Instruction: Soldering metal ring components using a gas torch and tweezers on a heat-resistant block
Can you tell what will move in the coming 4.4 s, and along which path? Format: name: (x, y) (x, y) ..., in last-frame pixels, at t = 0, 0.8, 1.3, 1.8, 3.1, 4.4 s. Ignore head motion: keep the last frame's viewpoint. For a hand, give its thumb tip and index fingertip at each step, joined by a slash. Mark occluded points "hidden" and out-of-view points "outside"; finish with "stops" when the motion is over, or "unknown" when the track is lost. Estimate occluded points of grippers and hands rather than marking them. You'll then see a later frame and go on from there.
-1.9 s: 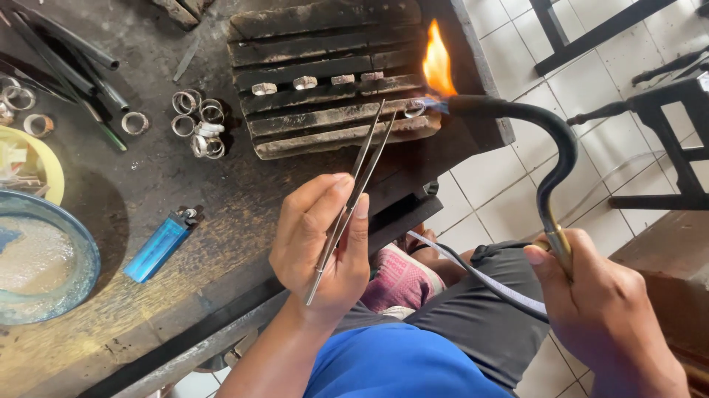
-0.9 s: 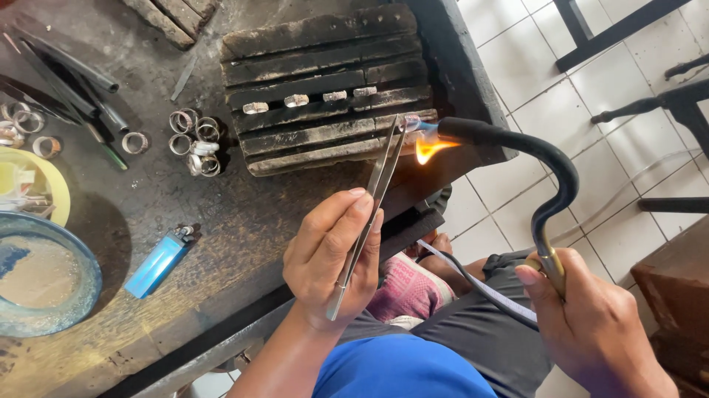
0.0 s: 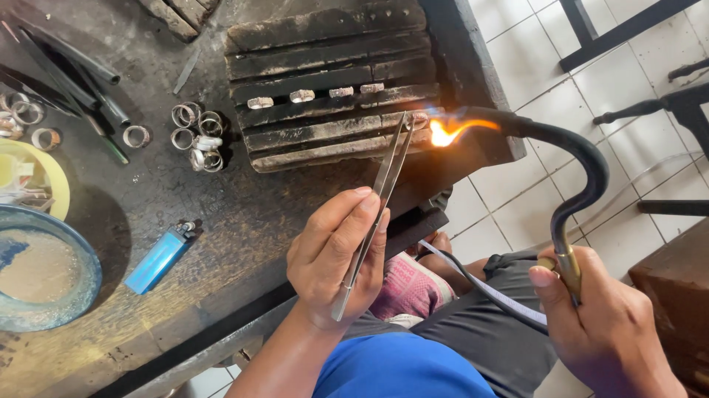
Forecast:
gas torch with curved black neck: (597, 175) (589, 182) (612, 182) (591, 185) (592, 176) (598, 191)
left hand: (383, 212)/(376, 201) (373, 229)/(364, 215) (377, 220)/(366, 213) (380, 217)/(373, 209) (373, 227)/(366, 219) (381, 219)/(374, 210)
right hand: (544, 275)/(549, 267) (541, 282)/(548, 274) (547, 286)/(550, 278) (537, 284)/(544, 277) stops

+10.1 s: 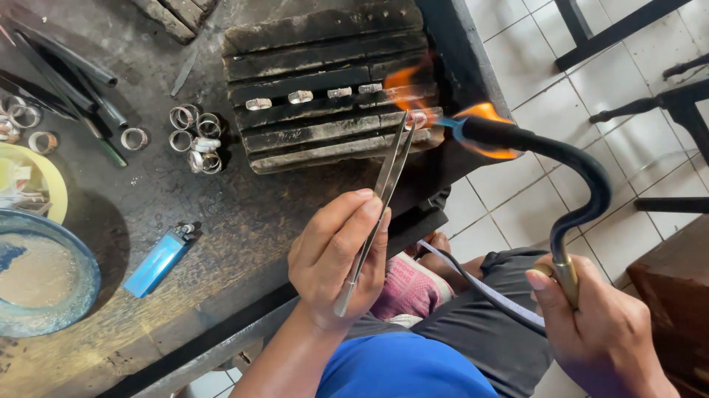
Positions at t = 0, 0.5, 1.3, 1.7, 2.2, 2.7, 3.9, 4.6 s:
gas torch with curved black neck: (600, 190) (597, 192) (599, 191) (599, 191) (601, 192) outside (655, 151) (626, 157)
long steel tweezers: (373, 214) (374, 215) (376, 214) (376, 215) (375, 215) (351, 217) (394, 202) (381, 208)
left hand: (385, 214)/(379, 205) (384, 214)/(378, 206) (386, 212)/(378, 204) (386, 212)/(377, 204) (385, 213)/(376, 205) (362, 220)/(345, 207) (405, 194)/(404, 181) (392, 199)/(389, 186)
right hand: (541, 280)/(546, 269) (539, 282)/(544, 271) (539, 280)/(544, 270) (539, 281)/(542, 270) (538, 280)/(543, 269) (561, 263)/(555, 258) (543, 251)/(543, 249) (537, 256)/(537, 254)

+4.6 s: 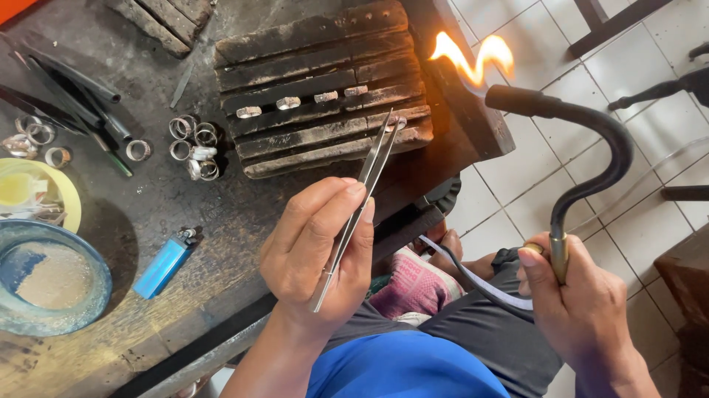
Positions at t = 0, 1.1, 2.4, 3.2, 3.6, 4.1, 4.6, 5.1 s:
gas torch with curved black neck: (622, 149) (547, 174) (626, 163) (543, 180) (546, 176) (547, 177) (558, 172) (565, 170)
long steel tweezers: (356, 211) (330, 219) (325, 237) (337, 227) (330, 230) (321, 230) (307, 207) (299, 191)
silver ring: (397, 123) (384, 130) stops
left hand: (367, 202)/(363, 190) (344, 216)/(334, 203) (334, 236)/(323, 227) (347, 227)/(335, 220) (340, 225)/(329, 215) (331, 232)/(315, 220) (312, 209)/(309, 191) (305, 189)/(306, 175)
right hand: (532, 254)/(534, 251) (502, 265)/(508, 260) (521, 261)/(527, 260) (500, 266)/(508, 265) (502, 263)/(509, 264) (507, 263)/(508, 260) (506, 263)/(512, 263) (512, 263)/(517, 261)

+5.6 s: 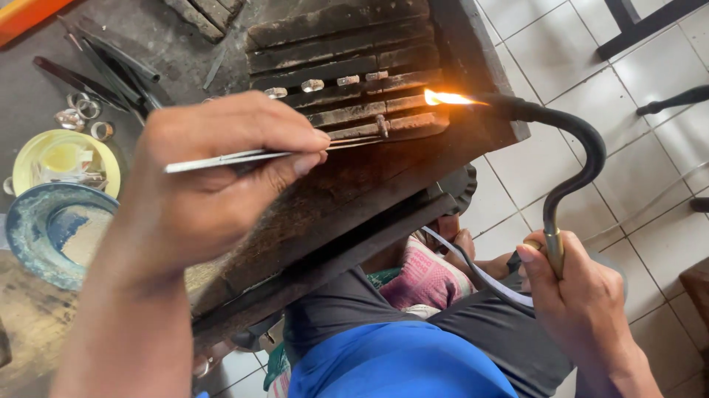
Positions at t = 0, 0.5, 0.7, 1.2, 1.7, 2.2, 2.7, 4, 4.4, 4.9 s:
gas torch with curved black neck: (596, 155) (604, 154) (608, 152) (631, 136) (594, 122) (621, 112) (623, 113) (598, 120) (556, 144) (514, 161)
long steel tweezers: (271, 154) (353, 68) (373, 61) (356, 46) (214, 265) (251, 223) (244, 226) (300, 209) (291, 218) (291, 215)
silver ring: (382, 126) (348, 126) (347, 129) (318, 200) (318, 200) (318, 200) (318, 200) (343, 123) (341, 127) (346, 129)
left hand: (321, 157)/(322, 151) (316, 99)/(354, 127) (320, 73)/(322, 88) (95, 42)/outside (235, 258)/(226, 244) (271, 215)/(269, 204) (268, 219)/(266, 206) (301, 212)/(313, 204) (293, 219)/(301, 213) (294, 213)/(301, 210)
right hand: (530, 251)/(534, 249) (531, 254)/(534, 251) (532, 252)/(536, 251) (543, 244)/(544, 245) (509, 238)/(516, 236) (515, 234)/(518, 243) (518, 236)/(521, 242) (516, 235)/(522, 240) (497, 248)/(504, 248) (476, 252)/(484, 250)

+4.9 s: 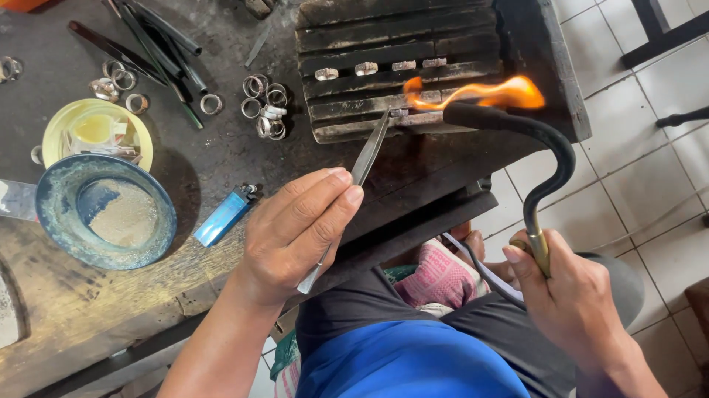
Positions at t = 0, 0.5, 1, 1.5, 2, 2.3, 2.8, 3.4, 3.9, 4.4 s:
gas torch with curved black neck: (565, 160) (572, 160) (573, 155) (592, 148) (589, 148) (586, 157) (563, 162) (581, 157) (576, 158) (583, 155)
long steel tweezers: (346, 201) (343, 202) (334, 220) (351, 212) (346, 213) (331, 217) (324, 219) (331, 214) (331, 213) (338, 211)
left hand: (348, 199)/(358, 196) (345, 200)/(355, 194) (343, 224)/(335, 212) (359, 213)/(356, 203) (355, 213)/(348, 203) (342, 218)/(331, 207) (336, 221)/(324, 210) (343, 214)/(335, 201) (344, 215)/(335, 199) (348, 212)/(341, 199)
right hand: (516, 252)/(522, 251) (521, 251)/(527, 252) (518, 251)/(524, 250) (523, 251)/(529, 247) (517, 250)/(523, 249) (514, 255)/(519, 253) (503, 258)/(512, 260) (506, 255)/(510, 255) stops

